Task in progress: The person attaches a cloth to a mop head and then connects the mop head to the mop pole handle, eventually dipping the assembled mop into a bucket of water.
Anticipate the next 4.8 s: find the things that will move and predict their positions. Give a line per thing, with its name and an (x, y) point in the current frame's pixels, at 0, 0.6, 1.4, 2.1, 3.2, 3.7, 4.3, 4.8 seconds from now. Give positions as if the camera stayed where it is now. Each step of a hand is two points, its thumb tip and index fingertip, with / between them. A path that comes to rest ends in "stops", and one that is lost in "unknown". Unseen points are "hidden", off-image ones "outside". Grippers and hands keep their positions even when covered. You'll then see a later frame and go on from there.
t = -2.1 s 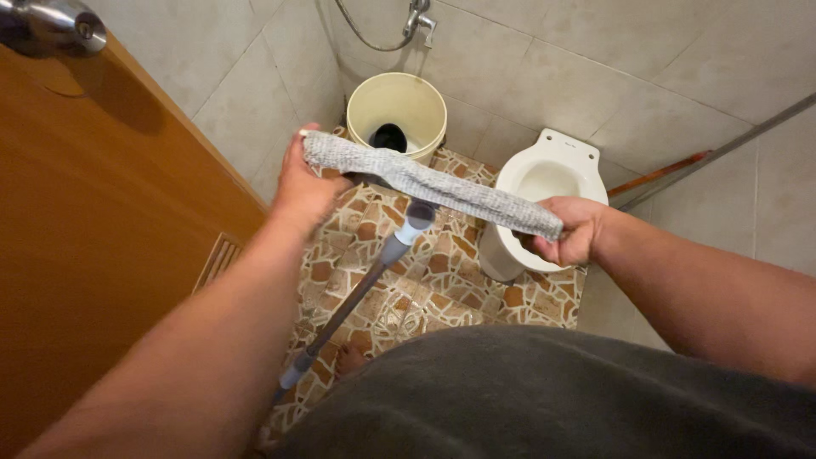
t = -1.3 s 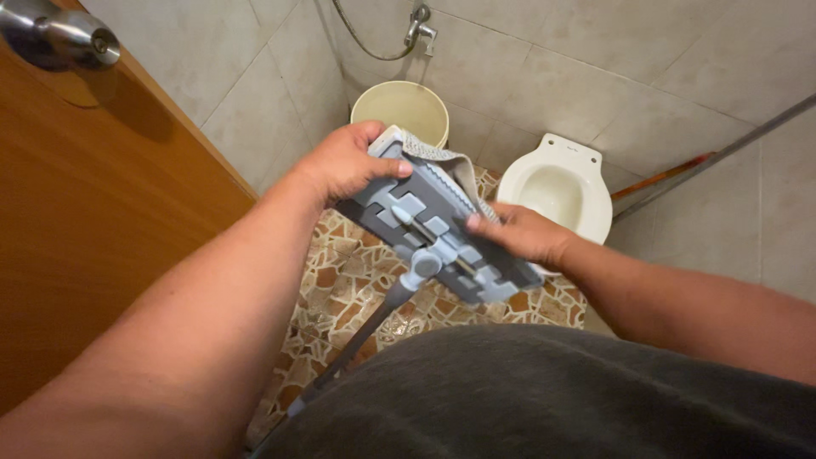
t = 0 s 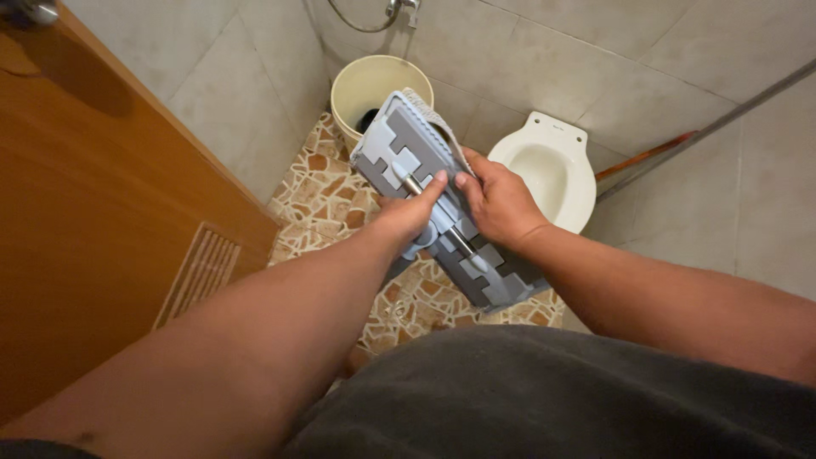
gray flat mop with pole: (440, 219) (446, 211) (442, 193) (427, 194) (423, 169) (418, 159) (414, 157) (429, 169)
gray microfiber mop cloth: (449, 138) (434, 134) (443, 121) (420, 145) (432, 121) (435, 119) (459, 134) (501, 177)
left hand: (445, 176)/(430, 186) (451, 179)/(443, 190) (435, 194)/(440, 189) (412, 145)/(432, 156) (389, 136)/(400, 144) (380, 130)/(390, 143) (372, 127)/(387, 144) (391, 129)/(394, 145)
right hand: (459, 176)/(459, 147) (458, 165)/(445, 145) (470, 140)/(452, 124) (437, 173)/(434, 152) (475, 156)/(490, 150) (495, 147)/(481, 137) (496, 150)/(484, 139) (464, 123)/(449, 183)

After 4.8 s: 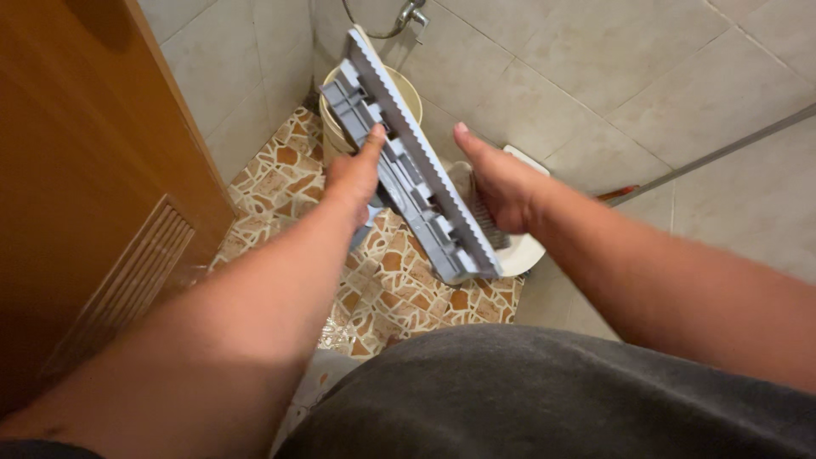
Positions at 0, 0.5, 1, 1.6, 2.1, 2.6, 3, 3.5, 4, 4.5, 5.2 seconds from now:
gray flat mop with pole: (405, 176) (411, 177) (403, 192) (419, 209) (398, 241) (366, 209) (362, 215) (360, 213) (360, 217) (363, 245) (363, 253)
gray microfiber mop cloth: (477, 198) (431, 134) (405, 151) (436, 156) (431, 182) (397, 195) (398, 195) (400, 192) (399, 194) (412, 203) (414, 211)
left hand: (380, 128)/(376, 145) (377, 141)/(380, 153) (383, 149)/(400, 165) (414, 160)/(398, 188) (426, 200)/(430, 214) (368, 177)/(375, 173) (359, 179)/(371, 181) (351, 181)/(361, 182) (356, 185)/(366, 184) (327, 171)/(302, 170) (345, 177)/(329, 173)
right hand: (453, 139)/(426, 193) (445, 126)/(438, 138) (408, 161)/(422, 163) (432, 178)/(427, 168) (408, 230)/(411, 224) (433, 262)/(434, 261) (464, 219)/(479, 226) (473, 201)/(482, 213) (474, 214)/(441, 238) (461, 228)/(447, 223) (464, 232)/(450, 228)

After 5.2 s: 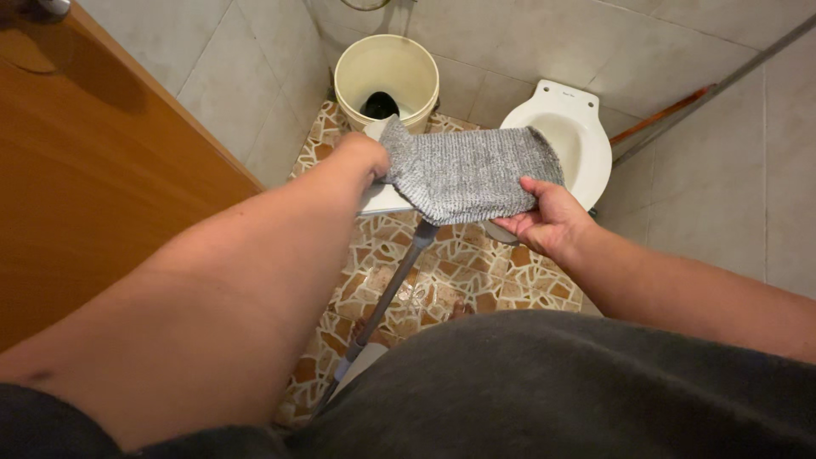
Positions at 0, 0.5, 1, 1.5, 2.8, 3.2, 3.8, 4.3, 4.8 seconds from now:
gray flat mop with pole: (426, 227) (431, 216) (431, 224) (432, 220) (411, 195) (405, 193) (417, 182) stops
gray microfiber mop cloth: (465, 172) (446, 171) (444, 174) (455, 170) (432, 159) (425, 162) (428, 146) stops
left hand: (389, 158)/(374, 159) (342, 161)/(346, 173) (338, 194)/(310, 173) (410, 205)/(423, 183) (389, 178)/(390, 172) (392, 179)/(391, 174) (382, 163)/(384, 153) (398, 166)/(390, 158) (400, 168)/(389, 162)
right hand: (523, 179)/(508, 178) (523, 173)/(508, 174) (519, 166)/(507, 164) (522, 168)/(511, 172) (440, 177)/(419, 199) (435, 172)/(410, 192) (424, 199)/(419, 197) (425, 201)/(416, 202) (429, 187)/(415, 199)

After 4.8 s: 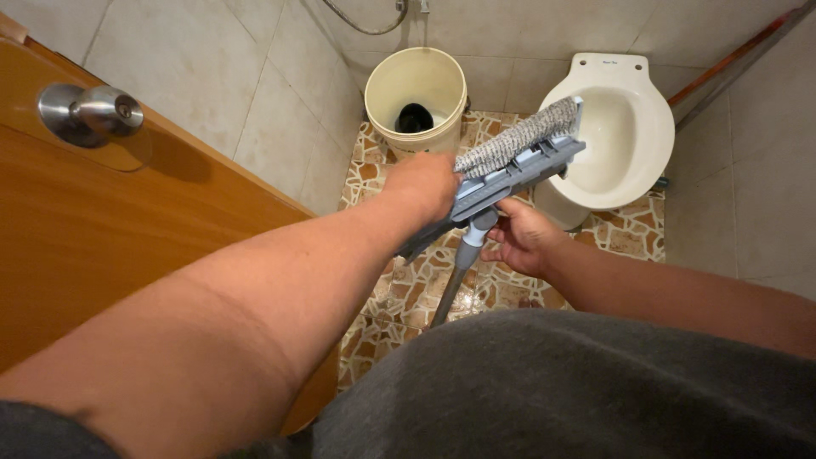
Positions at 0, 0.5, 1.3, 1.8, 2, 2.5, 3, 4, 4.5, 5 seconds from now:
gray flat mop with pole: (482, 191) (480, 192) (481, 193) (505, 182) (513, 186) (494, 187) (503, 185) (476, 181) (480, 144) (464, 167)
gray microfiber mop cloth: (487, 153) (489, 153) (484, 142) (579, 175) (564, 188) (524, 209) (536, 206) (500, 183) (516, 135) (509, 142)
left hand: (458, 180)/(446, 176) (463, 202)/(449, 181) (436, 184)/(448, 168) (500, 261)/(459, 246) (497, 245)/(475, 236) (488, 187)/(473, 184) (511, 250)/(470, 222) (463, 211)/(447, 203) (473, 172)/(456, 169) (458, 211)/(450, 213)
right hand: (490, 192)/(477, 206) (499, 178)/(475, 201) (520, 202)/(512, 205) (532, 187)/(527, 188) (532, 183)/(530, 187) (518, 195)/(518, 200) (535, 187)/(527, 188) (488, 213)/(495, 175) (479, 222)/(500, 183) (510, 223)/(510, 189)

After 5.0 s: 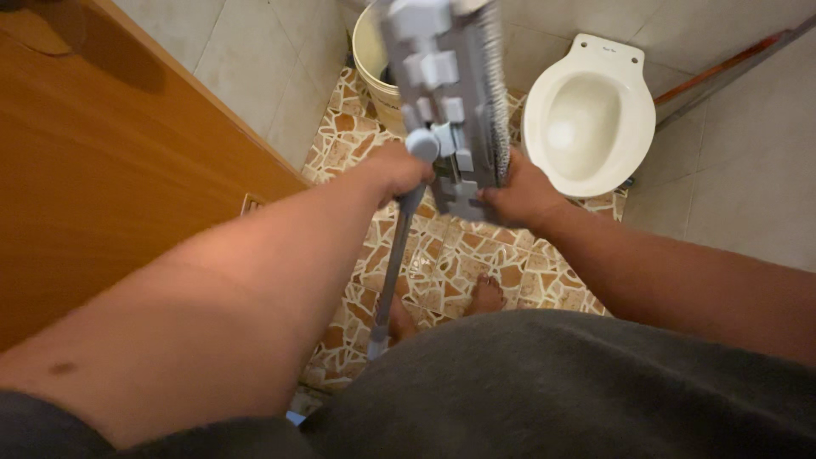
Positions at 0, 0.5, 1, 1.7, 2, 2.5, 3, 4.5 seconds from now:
gray flat mop with pole: (446, 128) (463, 135) (500, 118) (500, 116) (501, 107) (485, 92) (489, 89) (494, 114)
gray microfiber mop cloth: (497, 108) (498, 87) (524, 69) (518, 67) (529, 48) (539, 49) (535, 40) (546, 62)
left hand: (431, 174)/(422, 175) (451, 136)/(452, 155) (500, 69)/(448, 91) (496, 95)/(500, 107) (475, 122)/(475, 117) (462, 105)/(465, 104) (458, 96)/(457, 98) (469, 110)/(470, 115)
right hand: (482, 196)/(489, 160) (538, 158)/(512, 142) (543, 133)/(525, 121) (545, 124)/(538, 118) (559, 107)/(547, 103) (597, 74)/(581, 78) (595, 128)/(602, 93) outside

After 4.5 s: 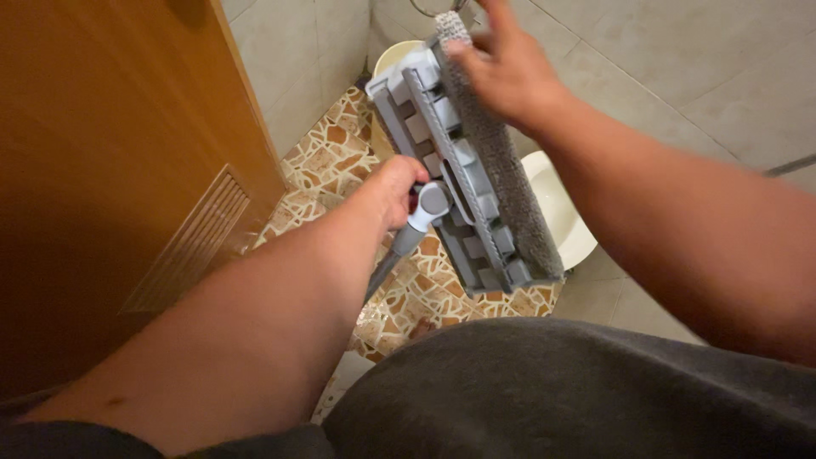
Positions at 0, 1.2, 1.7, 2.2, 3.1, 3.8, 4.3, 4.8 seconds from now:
gray flat mop with pole: (449, 185) (455, 174) (443, 165) (459, 173) (445, 163) (387, 196) (350, 244) (305, 227)
gray microfiber mop cloth: (500, 159) (491, 138) (478, 131) (497, 131) (480, 140) (412, 187) (358, 224) (307, 206)
left hand: (429, 173)/(429, 177) (453, 177)/(441, 166) (467, 161)/(406, 162) (453, 200)/(427, 190) (405, 230)/(389, 237) (325, 285)/(327, 272) (257, 317)/(264, 292) (209, 314)/(224, 291)
right hand: (452, 43)/outside (491, 148)/(496, 150) (477, 149)/(475, 156) (485, 163)/(484, 153) (466, 201)/(460, 212) (366, 235)/(356, 235) (316, 260)/(311, 259) (245, 278)/(238, 265)

